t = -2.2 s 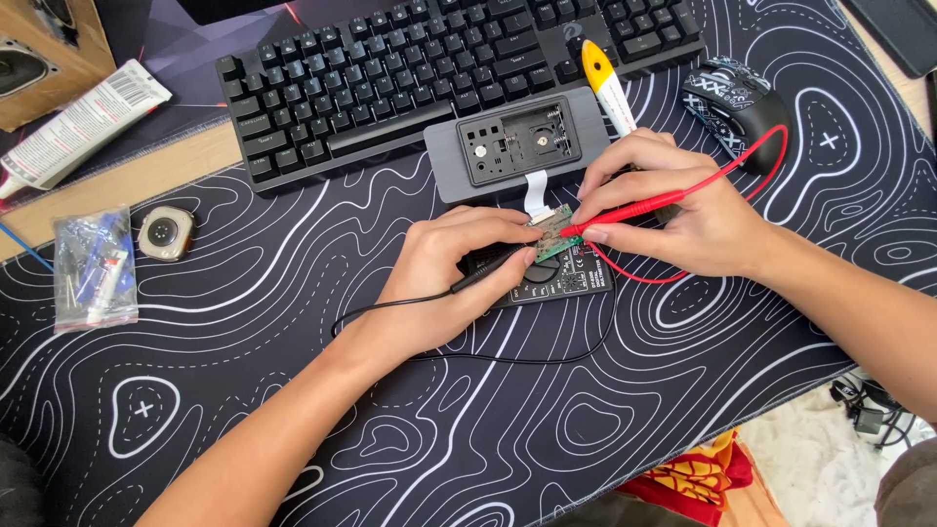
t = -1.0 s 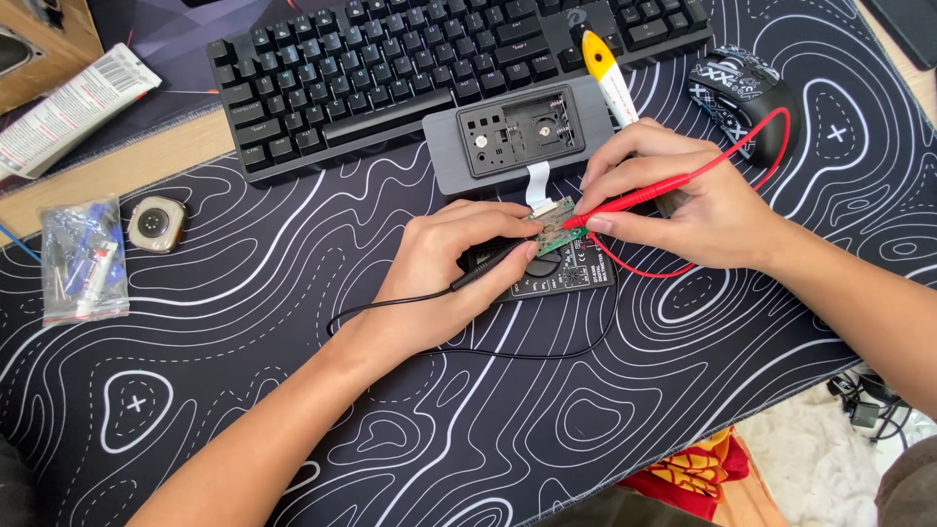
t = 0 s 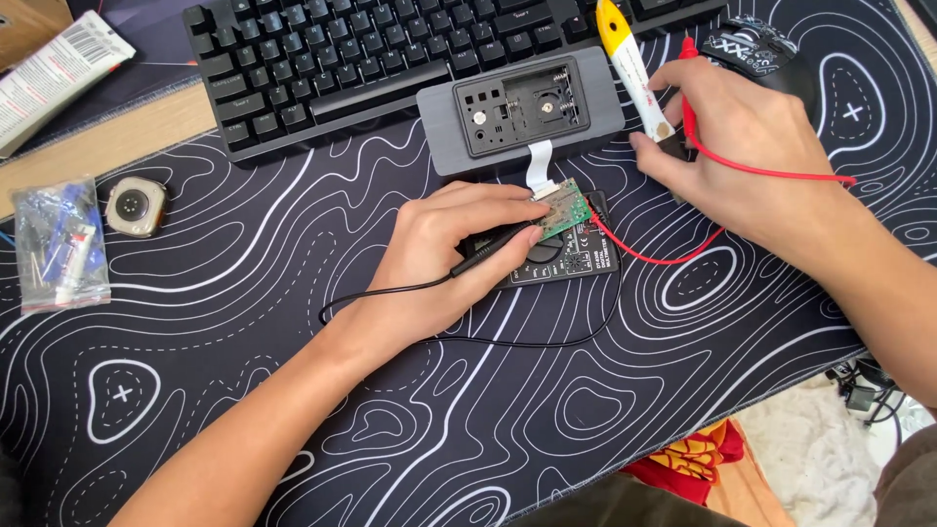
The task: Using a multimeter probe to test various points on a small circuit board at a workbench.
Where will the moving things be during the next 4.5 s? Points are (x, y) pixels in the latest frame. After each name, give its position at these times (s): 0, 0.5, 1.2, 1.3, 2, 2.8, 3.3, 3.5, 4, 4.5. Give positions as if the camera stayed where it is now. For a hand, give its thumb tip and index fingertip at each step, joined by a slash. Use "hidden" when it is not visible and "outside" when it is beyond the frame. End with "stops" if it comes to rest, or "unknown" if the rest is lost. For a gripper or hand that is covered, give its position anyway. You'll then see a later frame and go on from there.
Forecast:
red multimeter probe: (690, 102) (658, 130) (662, 134) (682, 162) (651, 180) (647, 189) (645, 180) (646, 181) (650, 166) (650, 164)
right hand: (642, 143)/(658, 89) (623, 145)/(642, 105) (638, 138)/(636, 116) (634, 184)/(622, 162) (617, 209)/(608, 188) (611, 215)/(604, 196) (611, 206)/(605, 190) (611, 208)/(605, 190) (614, 191)/(611, 172) (614, 187)/(608, 169)

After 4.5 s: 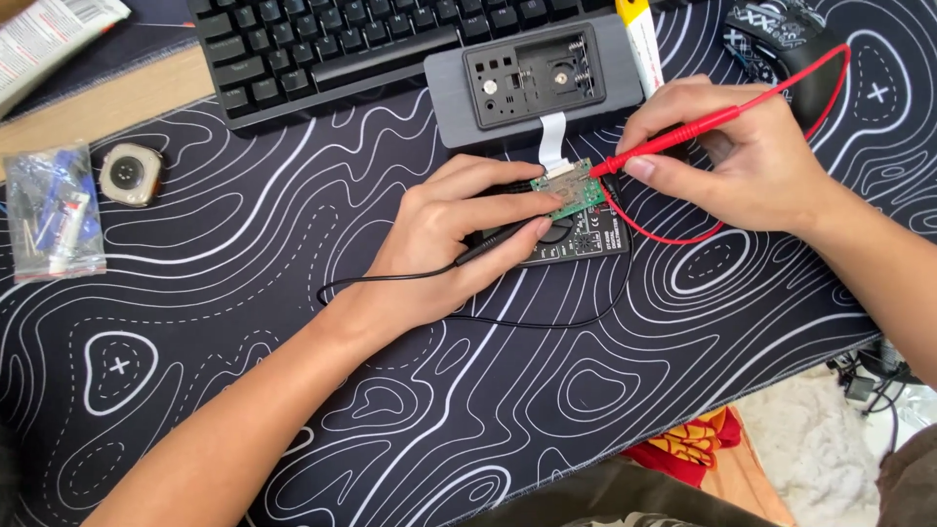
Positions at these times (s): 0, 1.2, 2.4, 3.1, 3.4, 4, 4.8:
red multimeter probe: (668, 141) (661, 138) (666, 138) (813, 20) (816, 15) (791, 21) (813, 17)
black patterned computer mouse: (782, 54) (782, 54) (782, 54) (788, 36) (786, 39) (772, 54) (777, 46)
right hand: (629, 164)/(623, 145) (626, 161)/(619, 142) (628, 165)/(623, 146) (747, 61)/(767, 18) (751, 54)/(765, 4) (748, 58)/(741, 24) (753, 51)/(756, 6)

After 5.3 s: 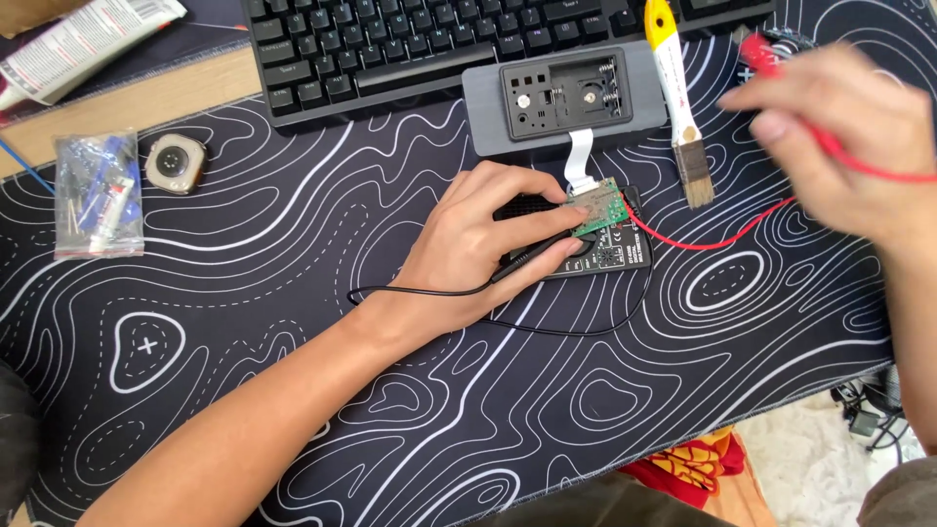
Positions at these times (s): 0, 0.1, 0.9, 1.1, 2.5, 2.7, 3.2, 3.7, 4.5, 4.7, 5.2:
red multimeter probe: (794, 102) (747, 150) (684, 171) (693, 194) (678, 195) (677, 193) (682, 197) (684, 205) (676, 199) stops
right hand: (765, 109)/(738, 91) (726, 159)/(702, 125) (640, 191)/(637, 190) (645, 208)/(634, 191) (632, 209)/(627, 192) (633, 209)/(625, 192) (635, 215)/(631, 195) (635, 220)/(632, 205) (634, 212)/(622, 195) stops

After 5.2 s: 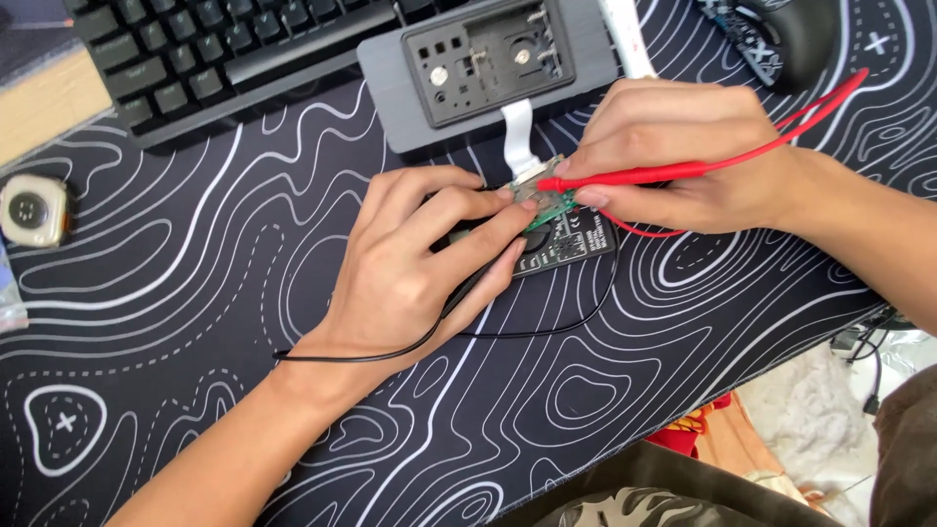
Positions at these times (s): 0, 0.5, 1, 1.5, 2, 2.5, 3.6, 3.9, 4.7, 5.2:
right hand: (578, 200)/(561, 176) (581, 200)/(569, 177) (588, 198)/(574, 179) (585, 202)/(567, 179) (590, 208)/(568, 180) (591, 203)/(567, 181) (594, 204)/(561, 177) (597, 201)/(563, 176) stops

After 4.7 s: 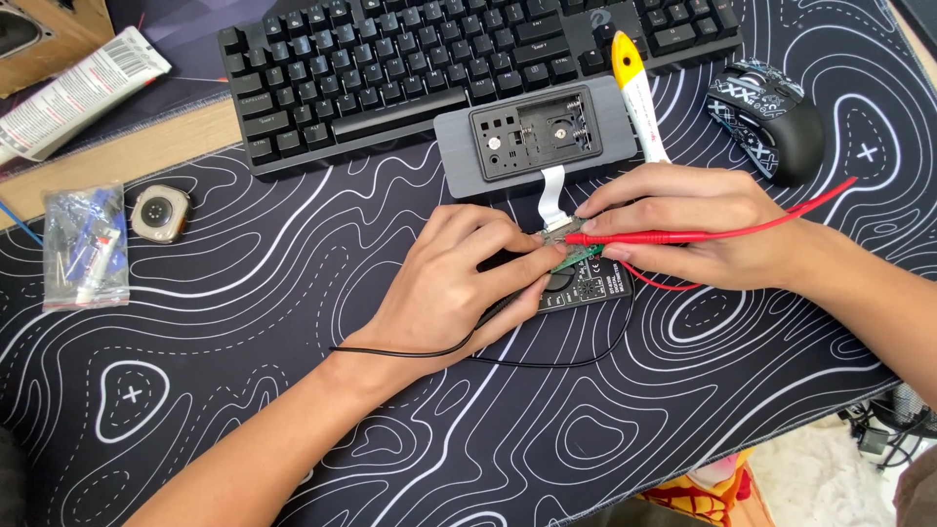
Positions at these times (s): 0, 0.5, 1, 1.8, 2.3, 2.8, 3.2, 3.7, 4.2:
red multimeter probe: (638, 237) (641, 238) (655, 232) (670, 229) (672, 227) (671, 229) (672, 219) (673, 203) (673, 203)
right hand: (615, 253)/(587, 229) (617, 257)/(591, 233) (629, 247)/(605, 230) (634, 240)/(616, 227) (637, 243)/(618, 226) (637, 244)/(618, 229) (630, 238)/(621, 225) (638, 225)/(618, 216) (637, 226)/(618, 216)

